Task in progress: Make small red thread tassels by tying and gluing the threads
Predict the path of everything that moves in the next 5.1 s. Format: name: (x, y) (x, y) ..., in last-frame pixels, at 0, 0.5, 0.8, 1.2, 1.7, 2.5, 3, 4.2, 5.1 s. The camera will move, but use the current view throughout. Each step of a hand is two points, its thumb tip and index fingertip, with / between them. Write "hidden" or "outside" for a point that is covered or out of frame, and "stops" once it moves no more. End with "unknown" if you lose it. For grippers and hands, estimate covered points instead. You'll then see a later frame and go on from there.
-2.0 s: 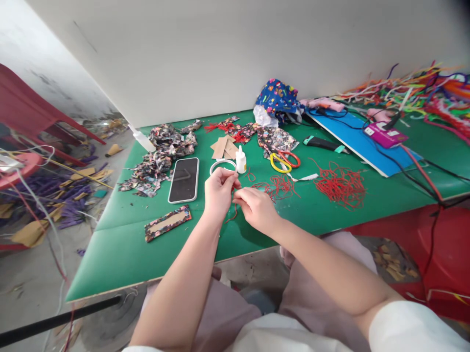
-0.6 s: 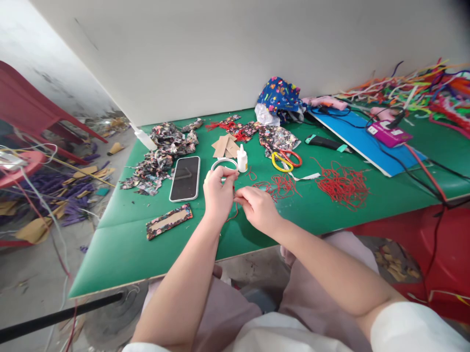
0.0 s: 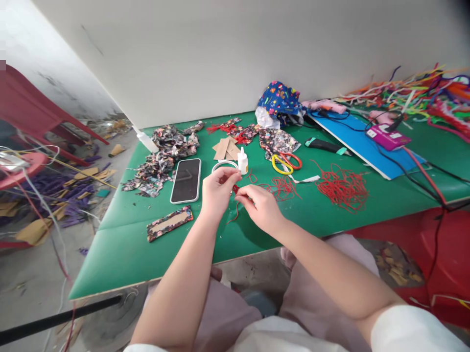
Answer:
small red thread tassel: (236, 191) (245, 195) (245, 199) (246, 198) (252, 192) (258, 180) (259, 180) (262, 180) (262, 187)
left hand: (239, 175)/(240, 174) (247, 181)/(239, 157) (248, 183)/(246, 161) (248, 181)/(248, 162) (253, 179)/(259, 170) (258, 182)/(258, 183) (258, 181)/(260, 183) (265, 188)/(267, 181) (263, 185)/(249, 156)
right hand: (237, 197)/(236, 200) (248, 186)/(247, 188) (249, 187)/(249, 186) (249, 186)/(249, 184) (254, 178)/(254, 175) (262, 172)/(266, 167) (264, 170)/(274, 162) (267, 170)/(273, 169) (265, 171)/(270, 170)

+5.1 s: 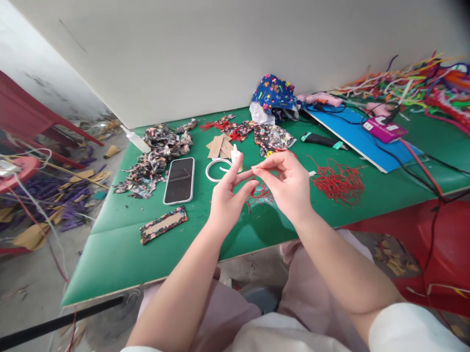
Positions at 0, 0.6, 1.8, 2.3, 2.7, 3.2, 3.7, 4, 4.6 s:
small red thread tassel: (254, 186) (259, 190) (257, 175) (247, 181) (250, 169) (251, 164) (231, 177) (231, 180) (243, 178)
left hand: (256, 183)/(241, 153) (264, 186)/(264, 167) (246, 172)/(249, 151) (247, 177)/(255, 166) (253, 178)/(259, 166) (253, 186)/(256, 173) (244, 175)/(219, 139) (254, 184)/(228, 144) (244, 174)/(251, 167)
right hand: (257, 170)/(261, 168) (260, 165)/(266, 163) (255, 155)/(264, 149) (245, 152)/(251, 143) (250, 137)/(258, 128) (248, 132)/(257, 121) (230, 161)/(234, 155) (232, 163)/(237, 157) (240, 163)/(248, 157)

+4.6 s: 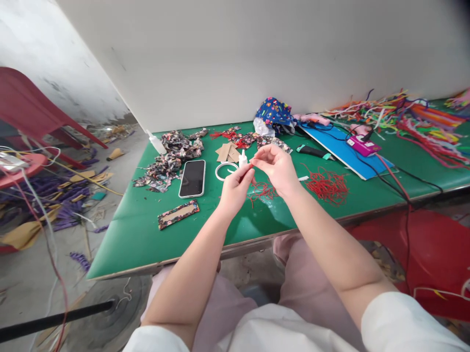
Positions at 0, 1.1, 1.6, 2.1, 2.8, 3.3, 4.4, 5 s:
small red thread tassel: (252, 173) (258, 172) (256, 175) (257, 176) (257, 178) (254, 179) (260, 184) (262, 179)
left hand: (253, 171)/(257, 166) (258, 176)/(259, 181) (258, 176)/(259, 180) (260, 177)/(261, 178) (258, 181)/(261, 182) (253, 183)/(253, 189) (255, 174)/(266, 188) (261, 176)/(272, 187)
right hand: (251, 161)/(257, 157) (265, 164)/(269, 162) (256, 173)/(254, 171) (259, 171)/(257, 174) (264, 168)/(262, 172) (267, 165)/(265, 169) stops

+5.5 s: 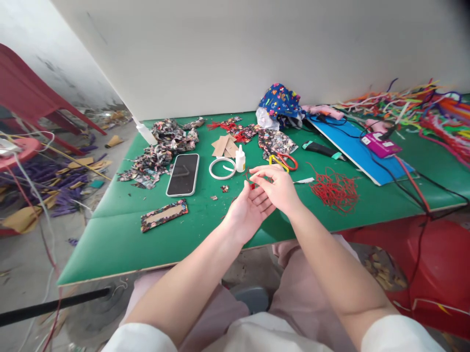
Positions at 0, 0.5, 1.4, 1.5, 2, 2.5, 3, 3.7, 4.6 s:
small red thread tassel: (252, 186) (245, 184) (245, 186) (245, 186) (240, 189) (235, 188) (234, 181) (233, 184) (231, 184)
left hand: (248, 183)/(268, 186) (244, 180)/(251, 182) (245, 182)/(249, 184) (245, 182)/(249, 183) (239, 183)/(244, 184) (231, 176)/(236, 182) (231, 167)/(236, 179) (229, 165)/(234, 178) (228, 164)/(234, 175)
right hand: (253, 177)/(251, 181) (248, 182)/(247, 187) (250, 182)/(246, 187) (249, 184)/(245, 189) (243, 188)/(242, 193) (240, 193)/(238, 197) (240, 195)/(237, 195) (238, 196)/(236, 197) (237, 198)/(235, 197)

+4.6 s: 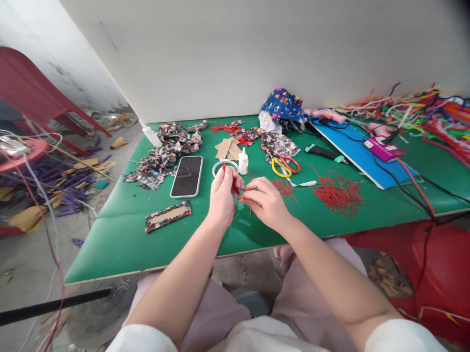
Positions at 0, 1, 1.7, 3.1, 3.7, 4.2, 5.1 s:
small red thread tassel: (235, 186) (243, 179) (237, 177) (232, 208) (230, 205) (229, 187) (230, 182)
scissors with yellow and red handles: (281, 162) (278, 163) (273, 186) (275, 197) (289, 173) stops
left hand: (232, 166)/(238, 178) (250, 182)/(246, 199) (242, 181)/(236, 200) (246, 192)/(227, 208) (233, 168)/(228, 181) (219, 163)/(221, 173) (222, 164)/(224, 173)
right hand: (241, 200)/(238, 199) (283, 168)/(282, 157) (269, 217)/(271, 183) (268, 218)/(280, 203) (291, 172)/(298, 166) (231, 196)/(231, 193) (234, 189)/(235, 193)

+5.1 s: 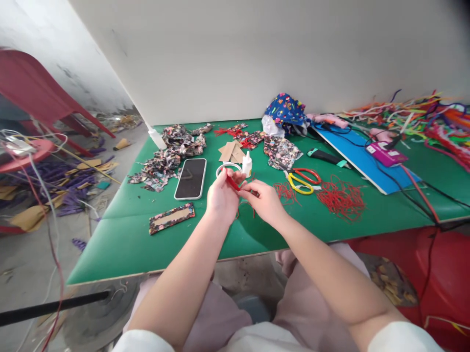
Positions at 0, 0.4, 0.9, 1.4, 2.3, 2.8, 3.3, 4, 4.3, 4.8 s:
small red thread tassel: (234, 185) (247, 186) (251, 185) (248, 192) (248, 195) (251, 187) (252, 179) (247, 184) stops
left hand: (227, 168)/(229, 176) (231, 169)/(230, 163) (257, 187)/(259, 176) (252, 182)/(259, 181) (253, 181)/(254, 191) (253, 180)/(258, 175) (253, 178)/(254, 177) stops
right hand: (239, 192)/(240, 195) (252, 184)/(255, 191) (256, 180)/(258, 189) (261, 182)/(251, 169) (253, 180)/(246, 179) (256, 174)/(251, 175) (256, 172)/(253, 172) (251, 181)/(248, 156) (251, 180)/(250, 153) (256, 176)/(249, 170)

